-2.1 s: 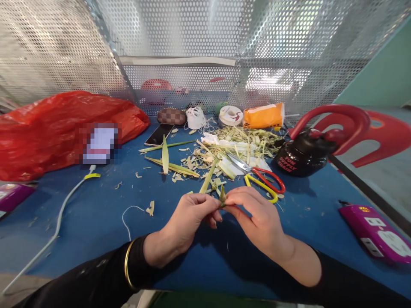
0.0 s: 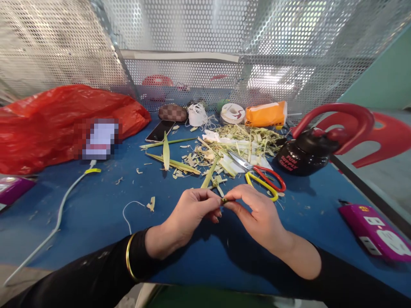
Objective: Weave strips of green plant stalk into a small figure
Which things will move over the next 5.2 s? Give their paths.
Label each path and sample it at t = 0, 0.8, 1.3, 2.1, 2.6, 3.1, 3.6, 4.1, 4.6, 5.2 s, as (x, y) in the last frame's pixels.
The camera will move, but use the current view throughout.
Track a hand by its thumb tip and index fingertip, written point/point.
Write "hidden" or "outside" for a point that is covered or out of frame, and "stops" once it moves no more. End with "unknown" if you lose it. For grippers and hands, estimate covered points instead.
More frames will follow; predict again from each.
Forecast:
red and yellow handled scissors: (254, 171) (254, 171) (254, 171) (254, 171) (254, 171) (254, 171) (250, 171) (251, 168) (229, 193) (226, 198)
small folded green leaf strip: (223, 200) (227, 200) (227, 202) (225, 198) (225, 196) (226, 196) (203, 181) (182, 166) (184, 170) (187, 176)
left hand: (223, 203)/(221, 209) (221, 202)/(223, 208) (220, 200)/(220, 212) (224, 198)/(222, 206) (228, 196)/(224, 199) (229, 194)/(224, 200) (208, 177)/(205, 182) (186, 167)/(188, 172) (184, 165)/(187, 171) (194, 172)/(197, 176)
right hand: (228, 201)/(227, 204) (228, 200)/(232, 204) (230, 202)/(230, 205) (226, 199)/(229, 203) (226, 195)/(230, 202) (226, 194)/(227, 200) (261, 181)/(255, 172) (261, 180)/(254, 159) (227, 215)/(223, 181) (225, 207)/(220, 184)

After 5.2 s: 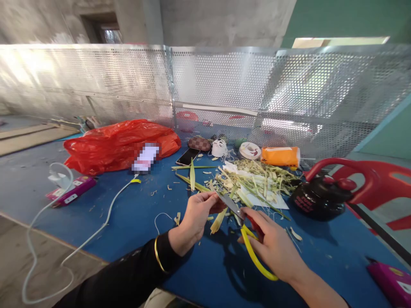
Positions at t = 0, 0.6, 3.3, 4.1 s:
red and yellow handled scissors: (247, 224) (247, 224) hidden (266, 206)
small folded green leaf strip: (217, 196) (217, 196) (238, 200) hidden
pale crossed stalk strips: (236, 218) (236, 218) (236, 218) (222, 193)
left hand: (224, 194)/(223, 198) (222, 193)/(222, 199) outside (222, 190)/(218, 193)
right hand: (245, 233)/(241, 210) (244, 230)/(242, 210) (239, 197)/(237, 199) (269, 216)/(267, 223)

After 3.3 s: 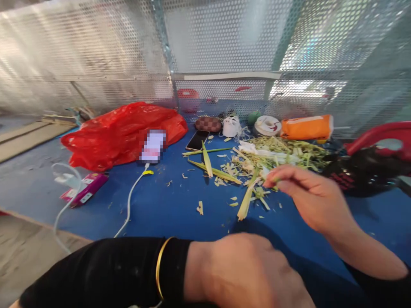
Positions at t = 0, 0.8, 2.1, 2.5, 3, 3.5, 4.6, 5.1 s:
small folded green leaf strip: (275, 186) hidden (243, 190) (250, 179) (242, 188) (241, 191) stops
pale crossed stalk strips: (262, 198) (250, 177) (239, 194) (238, 191) (237, 189) (239, 192) (238, 192) (239, 189)
left hand: outside/(284, 305) (248, 174)/(244, 178) (247, 193)/(248, 195) (240, 187)/(242, 194) (238, 189)/(241, 191) (243, 191)/(248, 193) stops
right hand: (276, 181)/(273, 184) (306, 197)/(303, 205) (245, 189)/(242, 194) (253, 183)/(251, 185) (248, 189)/(246, 188) (248, 192)/(247, 195) (245, 192)/(244, 193) (245, 201)/(237, 201)

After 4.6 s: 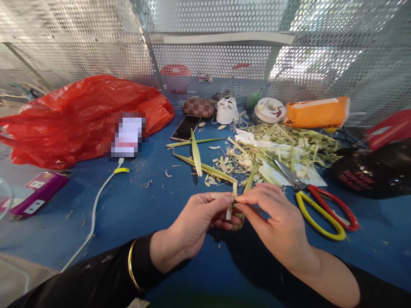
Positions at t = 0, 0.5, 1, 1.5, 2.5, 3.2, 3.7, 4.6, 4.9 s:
left hand: (235, 196)/(243, 206) (237, 200)/(241, 202) (236, 199)/(242, 203) (234, 195)/(242, 206) (236, 191)/(239, 207) (242, 204)/(244, 214) (235, 199)/(236, 209) (245, 210)/(235, 207) (246, 205)/(237, 206)
right hand: (241, 202)/(240, 204) (241, 216)/(230, 215) (243, 205)/(241, 209) (243, 202)/(239, 205) (242, 201)/(236, 202) (247, 197)/(239, 204) (246, 208)/(237, 211) (242, 197)/(247, 186) (240, 197)/(245, 188)

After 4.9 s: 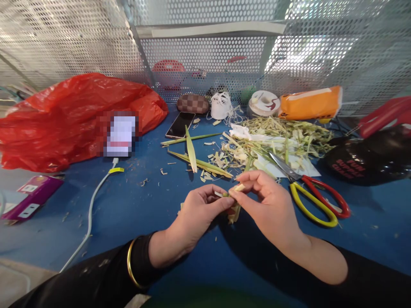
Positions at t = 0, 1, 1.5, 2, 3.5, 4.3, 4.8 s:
small folded green leaf strip: (227, 195) (227, 196) (229, 196) (229, 196) (228, 200) (220, 188) (229, 185)
pale crossed stalk strips: (231, 193) (229, 198) (231, 199) (230, 197) (227, 202) (221, 191) (231, 188)
short thin white thread: hidden hidden hidden hidden hidden (274, 190) (308, 206)
left hand: (239, 198)/(231, 200) (233, 197)/(227, 192) (233, 199)/(226, 192) (231, 196)/(229, 196) (230, 204)/(228, 210) (228, 187)/(225, 193) (237, 185)/(237, 184)
right hand: (234, 191)/(239, 182) (232, 192)/(235, 189) (234, 190)/(236, 187) (234, 193)/(235, 189) (228, 200)/(234, 207) (279, 187)/(283, 194) (304, 177)/(304, 177)

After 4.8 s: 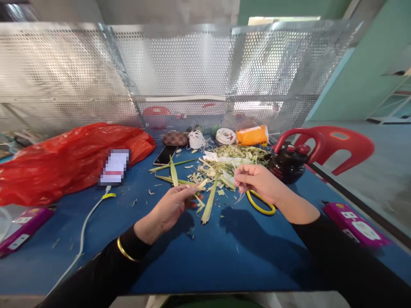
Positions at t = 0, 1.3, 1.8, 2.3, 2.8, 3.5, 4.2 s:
small folded green leaf strip: (196, 190) (207, 189) (208, 189) (207, 189) (211, 198) (214, 200) (208, 192)
pale crossed stalk strips: (198, 192) (209, 190) (210, 190) (209, 190) (213, 205) (218, 200) (207, 192)
short thin white thread: (240, 195) (232, 184) (220, 184) (216, 191) (214, 197) (215, 199) (208, 193)
left hand: (201, 188)/(203, 189) (207, 188)/(210, 189) (210, 187)/(211, 189) (209, 186)/(210, 192) (219, 201)/(216, 206) (217, 203)/(218, 199) (213, 194)/(211, 195)
right hand: (234, 178)/(238, 179) (229, 167)/(234, 171) (219, 181)/(222, 187) (219, 187)/(220, 194) (216, 195)/(217, 199) (212, 192)/(220, 198) (215, 200)/(210, 201)

